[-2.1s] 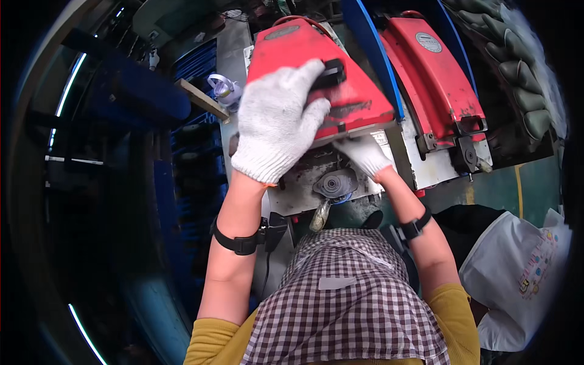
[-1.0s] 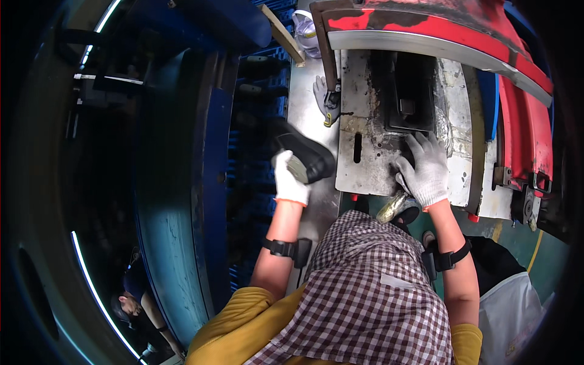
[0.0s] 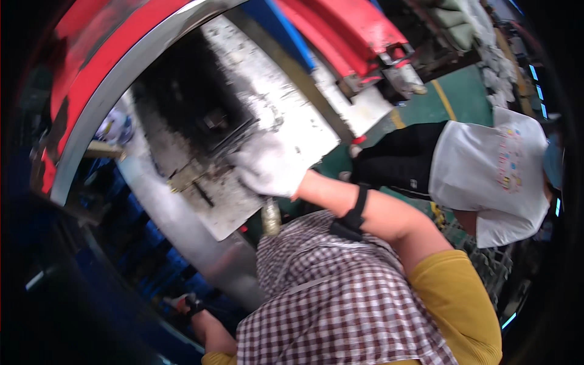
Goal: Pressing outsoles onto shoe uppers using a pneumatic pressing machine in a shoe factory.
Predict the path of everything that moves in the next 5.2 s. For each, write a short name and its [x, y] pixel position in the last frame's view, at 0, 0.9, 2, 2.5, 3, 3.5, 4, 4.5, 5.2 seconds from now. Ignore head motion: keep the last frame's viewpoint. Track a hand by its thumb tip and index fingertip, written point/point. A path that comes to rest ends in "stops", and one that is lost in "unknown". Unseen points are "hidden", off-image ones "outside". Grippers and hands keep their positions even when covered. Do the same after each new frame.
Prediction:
red press lid with black handle: [105, 55] [105, 55] [201, 79] [198, 85] [198, 86] [204, 90] stops
red press lid with black handle: [347, 32] [347, 32] [347, 32] [347, 32] [347, 32] [347, 32] [347, 32] outside outside
metal cam latch with taped lever: [270, 208] [270, 208] [270, 208] [270, 193] [283, 173] stops
metal cam latch with taped lever: [404, 80] [404, 80] [404, 80] [404, 80] [404, 80] [394, 88] [395, 96] [406, 92] [406, 92]
left hand: [182, 264]/[189, 269] [196, 223]/[185, 196] [211, 42]/[194, 58] [266, 141]/[249, 141] [263, 143]/[243, 143] [306, 100]/[301, 90] [369, 100]/[375, 80] outside [298, 24]/[293, 30]
right hand: [245, 168]/[246, 163] [209, 199]/[198, 147] [301, 135]/[296, 140] [270, 206]/[255, 215] [334, 143]/[319, 146] [402, 73]/[401, 78] [396, 118]/[400, 104] [343, 48]/[352, 21] [404, 84]/[371, 83]

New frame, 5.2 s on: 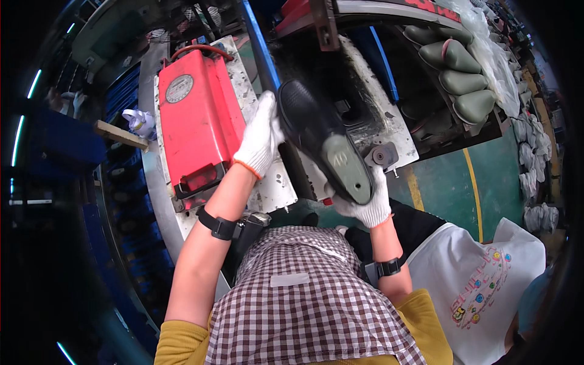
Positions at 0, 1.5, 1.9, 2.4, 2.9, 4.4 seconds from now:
black shoe on green last: [324, 141] [168, 247] [145, 252] hidden hidden hidden
black shoe on green last: hidden hidden hidden [160, 285] [161, 285] [282, 137]
left hand: [267, 94]/[275, 93] [153, 246]/[157, 240] [140, 245]/[143, 250] [152, 277]/[162, 279] [161, 288]/[163, 284] [227, 197]/[205, 150]
right hand: [379, 160]/[345, 153] [237, 219]/[229, 205] [242, 221]/[229, 208] [246, 219]/[234, 206] [244, 220]/[233, 205] [294, 178]/[308, 133]

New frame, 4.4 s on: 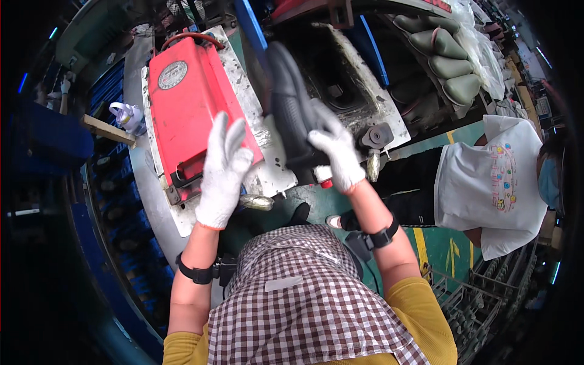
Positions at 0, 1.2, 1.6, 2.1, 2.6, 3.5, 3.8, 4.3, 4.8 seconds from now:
red press lid with black handle: [351, 5] [384, 7] [343, 42] [334, 61] stops
metal cam latch with taped lever: [246, 201] [246, 201] [246, 201] [246, 201] [246, 201] [244, 183] stops
metal cam latch with taped lever: [375, 148] [375, 148] [375, 148] [384, 132] [383, 129] [374, 131] stops
black shoe on green last: [292, 105] [339, 79] hidden hidden hidden hidden hidden hidden hidden
left hand: [251, 150]/[221, 115] outside [383, 68]/[390, 47] [360, 115]/[371, 106] [330, 125]/[339, 107] [247, 150]/[233, 155] [248, 151]/[235, 154] [248, 152]/[236, 155] [250, 153]/[232, 161]
right hand: [307, 140]/[315, 103] [337, 82]/[347, 68] [386, 148]/[381, 149] [401, 152]/[392, 154] [385, 148]/[381, 152] [252, 183]/[258, 184] [254, 180]/[261, 183] [254, 182]/[259, 184] [249, 189]/[254, 189]

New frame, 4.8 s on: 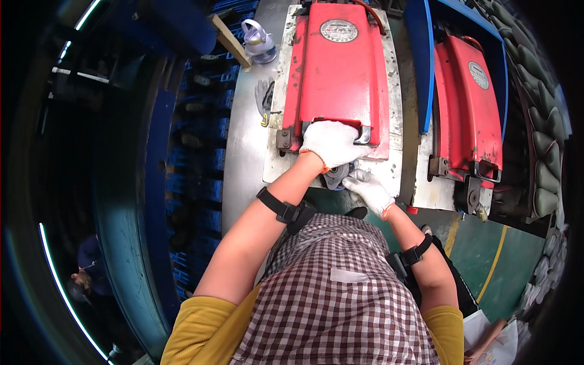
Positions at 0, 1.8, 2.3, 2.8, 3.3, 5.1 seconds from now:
red press lid with black handle: [336, 73] [336, 73] [344, 69] [373, 25] [337, 13] [337, 13]
metal cam latch with taped lever: [343, 177] [334, 182] [328, 179] stops
left hand: [369, 153]/[345, 146] [369, 151]/[349, 143] [371, 138]/[353, 129] [360, 21]/outside [256, 135]/[253, 115] [181, 201]/[185, 198]
right hand: [343, 180]/[346, 183] [320, 194]/[319, 205] [314, 198]/[316, 205] [331, 102]/[355, 81] [348, 97]/[338, 95] [331, 153]/[334, 146]

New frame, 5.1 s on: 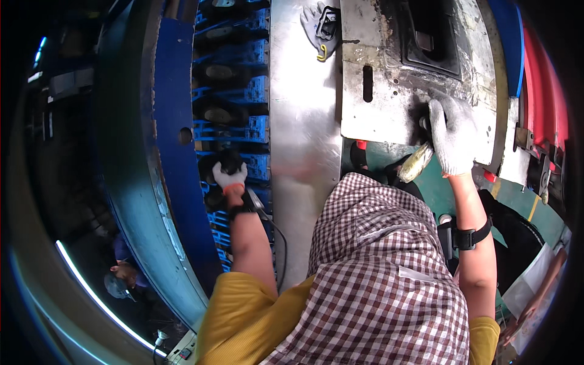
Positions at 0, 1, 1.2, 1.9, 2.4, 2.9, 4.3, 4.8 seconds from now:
red press lid with black handle: hidden hidden hidden outside [435, 5] [440, 7] [462, 14] [462, 14]
metal cam latch with taped lever: [423, 151] [423, 151] [423, 151] [423, 151] [428, 141] [462, 151] [479, 146] [479, 146]
metal cam latch with taped lever: [544, 181] [544, 181] [544, 181] [544, 181] [544, 181] [544, 181] [528, 182] [541, 188]
black shoe on green last: [224, 164] [468, 48] [442, 11] [436, 39] hidden hidden hidden hidden
left hand: [216, 163]/[220, 158] [471, 102]/[427, 30] unknown
right hand: [436, 105]/[437, 95] [475, 74]/[486, 40] [434, 25]/[449, 2] [466, 57]/[473, 43] [421, 168]/[405, 156] [458, 152]/[441, 161] [518, 200]/[517, 200] [536, 115]/[549, 108]

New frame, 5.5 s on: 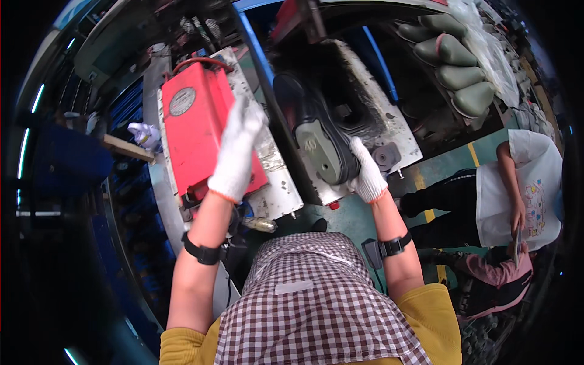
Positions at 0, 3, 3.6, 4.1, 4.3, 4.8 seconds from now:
black shoe on green last: hidden [171, 293] [180, 208] [330, 103] [345, 84] [339, 84]
left hand: [256, 110]/[243, 97] [165, 297]/[171, 289] [185, 262]/[189, 225] [221, 196]/[204, 157] [234, 182]/[209, 141] [254, 142]/[221, 99]
right hand: [354, 137]/[332, 135] [237, 226]/[235, 216] [220, 257]/[212, 197] [333, 136]/[344, 109] [347, 98]/[356, 77] [340, 103]/[345, 80]

